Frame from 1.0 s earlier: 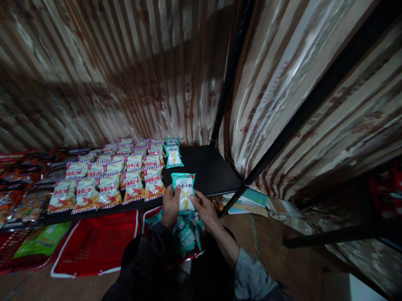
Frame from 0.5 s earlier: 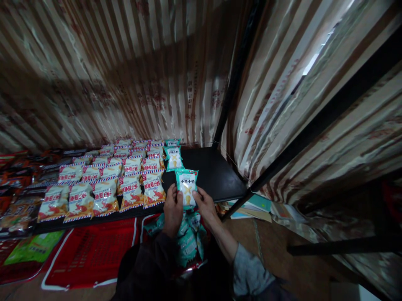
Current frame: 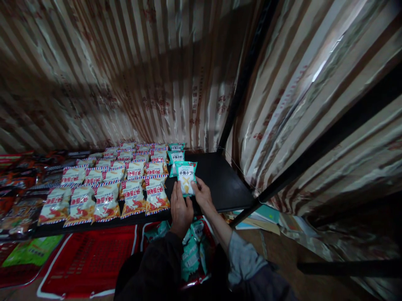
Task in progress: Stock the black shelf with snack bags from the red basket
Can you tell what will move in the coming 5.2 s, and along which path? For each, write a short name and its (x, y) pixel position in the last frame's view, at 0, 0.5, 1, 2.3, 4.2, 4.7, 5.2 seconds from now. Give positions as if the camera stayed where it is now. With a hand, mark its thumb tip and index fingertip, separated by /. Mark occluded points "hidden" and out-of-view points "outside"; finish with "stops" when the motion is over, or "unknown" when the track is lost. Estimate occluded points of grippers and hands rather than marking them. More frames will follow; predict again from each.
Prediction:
teal and white snack bag: (186, 178) (179, 169) (179, 170) (178, 169) (178, 174) stops
teal and white snack bag: hidden hidden hidden hidden hidden (186, 249) (186, 260)
left hand: (185, 197)/(179, 182) (181, 187)/(174, 174) (181, 187)/(176, 174) (182, 184)/(176, 173) (178, 256)/(180, 254) (179, 254)/(180, 252) (176, 238)/(178, 241)
right hand: (192, 181)/(191, 176) (185, 173)/(185, 169) (185, 174)/(185, 169) (183, 173)/(184, 167) (182, 275)/(185, 250) (191, 257)/(189, 244) (190, 236)/(191, 246)

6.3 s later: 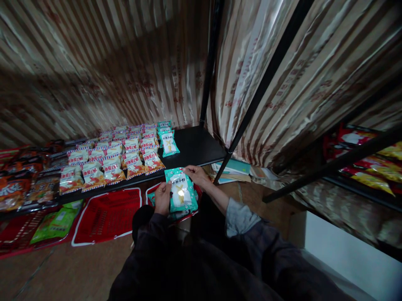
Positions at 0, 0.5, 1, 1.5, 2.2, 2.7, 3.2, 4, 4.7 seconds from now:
teal and white snack bag: (180, 189) (181, 182) (174, 170) (170, 170) (175, 173) (176, 173) (176, 176) (177, 169) (179, 179)
left hand: (172, 181)/(173, 186) (176, 182)/(177, 184) (171, 172)/(170, 173) (167, 171)/(166, 170) (170, 174)/(169, 173) (169, 174)/(171, 175) (165, 170)/(168, 175) (181, 178)/(177, 170) (171, 180)/(172, 177)
right hand: (182, 169)/(183, 174) (187, 162)/(186, 164) (179, 183)/(179, 186) (185, 178)/(183, 176) (187, 173)/(183, 172) (187, 175)/(182, 175) (186, 177)/(182, 176) (181, 183)/(178, 171) (189, 169)/(184, 170)

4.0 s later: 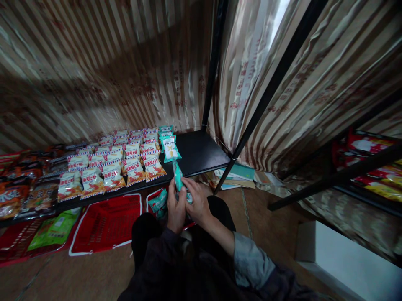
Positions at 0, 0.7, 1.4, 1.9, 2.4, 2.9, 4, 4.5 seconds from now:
teal and white snack bag: (179, 178) (181, 189) (182, 193) (182, 185) (173, 179) (174, 178) (181, 175) (186, 174)
left hand: (183, 187)/(178, 178) (173, 189)/(174, 186) (171, 181)/(174, 182) (179, 191)/(180, 187) (171, 183)/(172, 181) (171, 183)/(173, 182) (181, 186)/(181, 180) (178, 187)/(174, 183)
right hand: (183, 193)/(179, 179) (191, 178)/(186, 179) (190, 182)/(187, 180) (191, 176)/(188, 176) (187, 187)/(183, 183) (187, 187)/(185, 186) (187, 187)/(183, 177) (194, 182)/(187, 178)

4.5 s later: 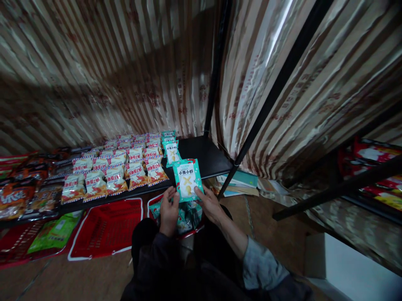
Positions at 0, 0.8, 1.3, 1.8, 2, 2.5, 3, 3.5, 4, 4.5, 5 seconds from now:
teal and white snack bag: (188, 180) (187, 171) (179, 157) (177, 159) stops
left hand: (180, 193)/(175, 189) (181, 182)/(180, 178) (176, 172)/(169, 162) (178, 172)/(169, 163) (178, 170)/(167, 162) (177, 166)/(168, 160) stops
right hand: (196, 187)/(189, 184) (192, 179)/(190, 175) (184, 164)/(183, 163) (183, 165)/(182, 164) (184, 166)/(182, 164) (183, 166)/(182, 165) (182, 155)/(182, 153) (180, 154)/(179, 154) (179, 155)/(179, 154) (178, 156)/(177, 157) (179, 155)/(179, 153)

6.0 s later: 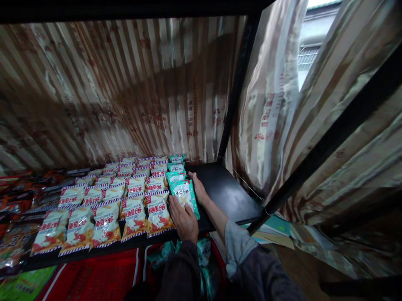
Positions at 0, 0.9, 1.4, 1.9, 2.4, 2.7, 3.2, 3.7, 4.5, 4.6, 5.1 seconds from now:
left hand: (185, 205)/(173, 196) (185, 205)/(174, 195) (184, 206)/(175, 195) (185, 208)/(178, 196) (184, 208)/(178, 196) (187, 218)/(184, 202) (166, 236)/(160, 221) (160, 229)/(161, 215) (168, 221)/(170, 206) stops

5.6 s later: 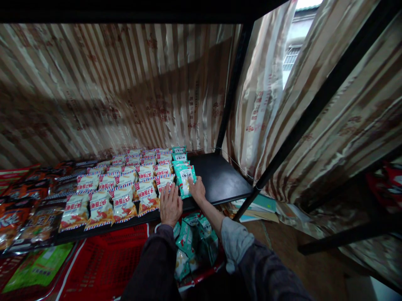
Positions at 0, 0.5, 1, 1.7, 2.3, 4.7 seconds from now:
left hand: (178, 199)/(179, 186) (178, 198)/(178, 187) (180, 193)/(179, 185) (180, 192)/(177, 181) (182, 193)/(181, 182) (180, 174)/(174, 166)

